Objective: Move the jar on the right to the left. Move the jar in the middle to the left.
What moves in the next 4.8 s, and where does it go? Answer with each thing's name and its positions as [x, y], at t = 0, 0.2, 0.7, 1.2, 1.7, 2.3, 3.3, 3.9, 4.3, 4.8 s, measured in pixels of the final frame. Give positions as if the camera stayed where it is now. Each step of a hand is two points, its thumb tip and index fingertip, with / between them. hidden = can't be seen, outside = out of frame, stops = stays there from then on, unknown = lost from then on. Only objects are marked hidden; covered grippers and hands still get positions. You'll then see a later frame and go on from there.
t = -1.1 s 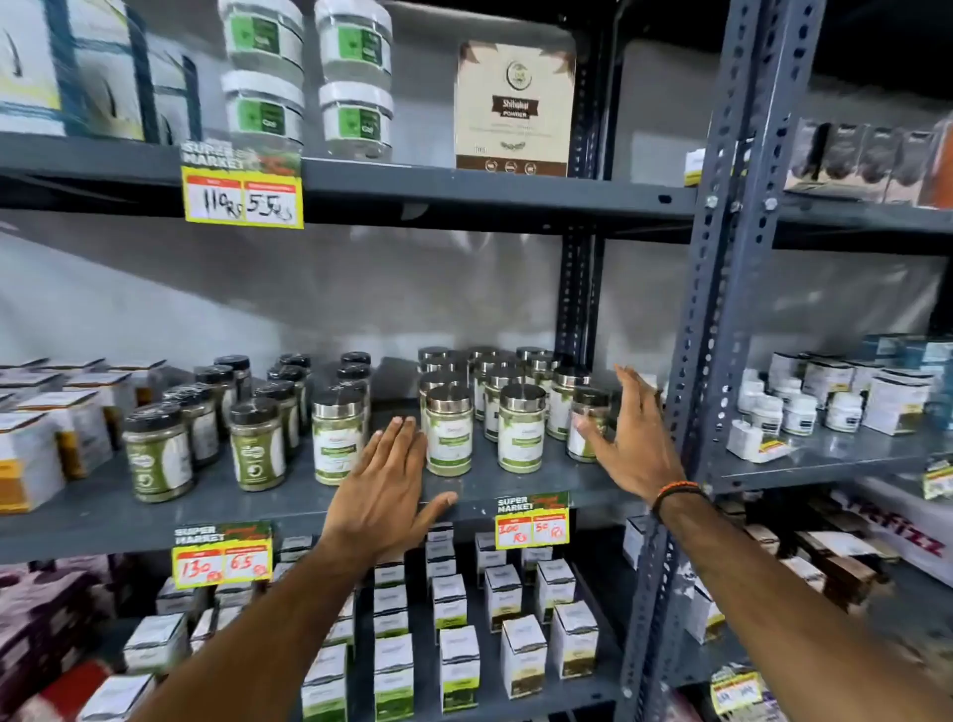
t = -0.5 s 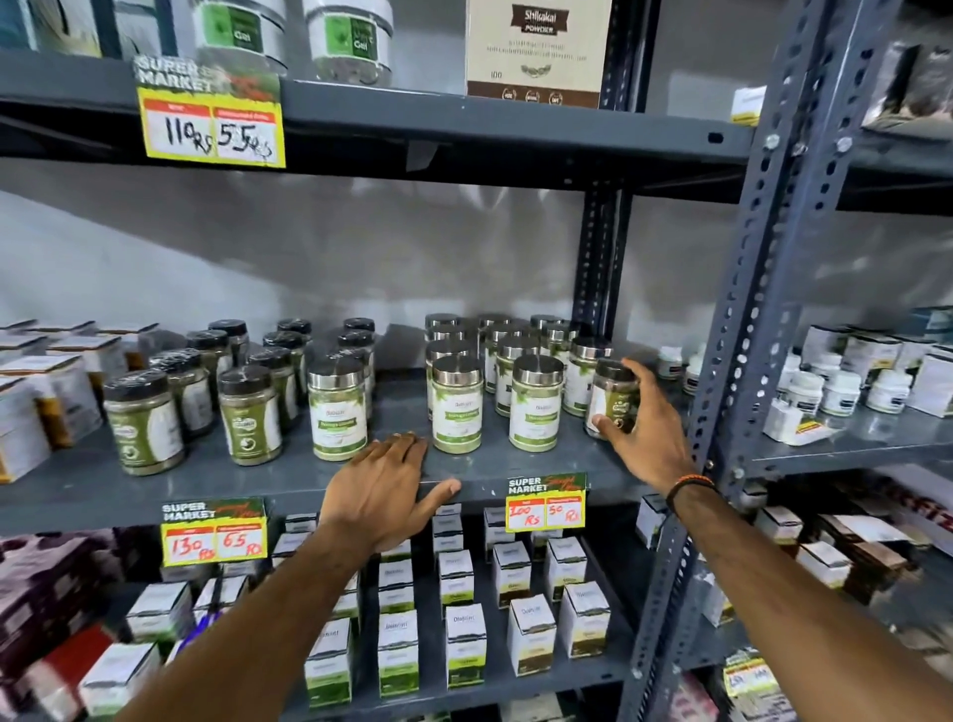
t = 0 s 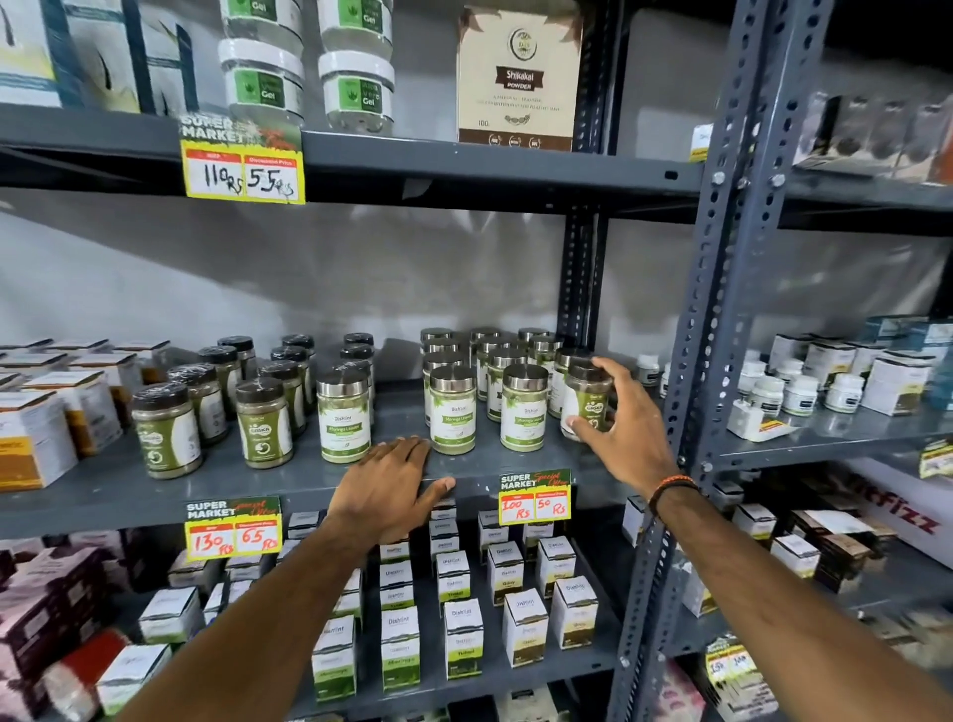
small green jar with dark lid: [585, 399] [543, 387] [332, 417] [290, 437] stops
white-labelled jar with silver lid: [344, 414] [344, 414] [344, 414] [344, 414] [344, 414] [344, 414] [350, 408] [492, 360] [608, 381] [606, 414]
left hand: [453, 476]/[424, 439] [434, 449]/[407, 401] [179, 444]/[150, 394] [150, 496]/[117, 473] [150, 498]/[124, 468] [149, 499]/[123, 467] [141, 496]/[117, 458] [337, 416]/[296, 363] [449, 462]/[405, 418] [456, 476]/[418, 442]
right hand: [570, 422]/[597, 358] [526, 415]/[558, 342] [313, 450]/[339, 369] [272, 465]/[300, 384] [274, 474]/[316, 425] [275, 464]/[323, 433] [338, 426]/[372, 364] [477, 377]/[519, 306] [599, 399]/[639, 335] [599, 433]/[627, 375]

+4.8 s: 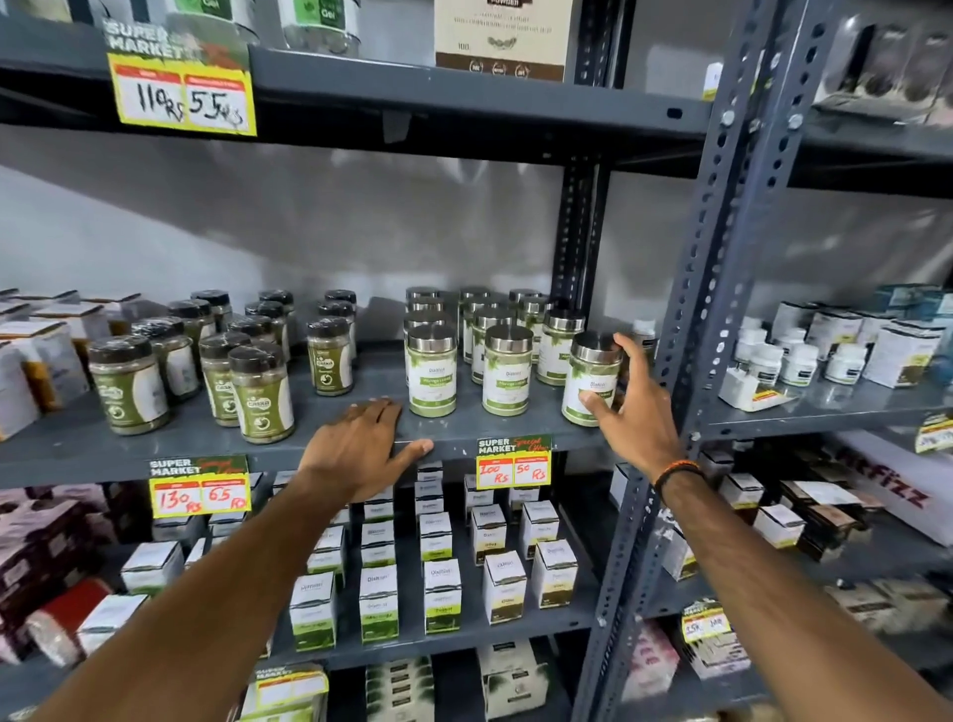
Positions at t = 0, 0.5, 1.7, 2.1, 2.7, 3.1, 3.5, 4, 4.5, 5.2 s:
small green jar with dark lid: [262, 393] [262, 393] [262, 393] [262, 393] [262, 393] [262, 393] [268, 391] [310, 381] [319, 374] [316, 374]
white-labelled jar with silver lid: [591, 380] [590, 377] [580, 367] stops
left hand: [430, 439]/[394, 404] [429, 437]/[393, 406] [429, 438]/[390, 406] [419, 421]/[380, 359] [93, 374]/[61, 311] [103, 433]/[67, 393] [104, 437]/[94, 417] [108, 437]/[97, 417] [107, 437]/[94, 416] [99, 438]/[91, 417]
right hand: [583, 399]/[615, 338] [562, 419]/[604, 386] [561, 407]/[582, 396] [528, 386]/[563, 357] [242, 379]/[282, 311] [228, 406]/[268, 339] [251, 413]/[282, 343] [281, 425]/[337, 364] [294, 414]/[332, 396] [289, 419]/[337, 400]

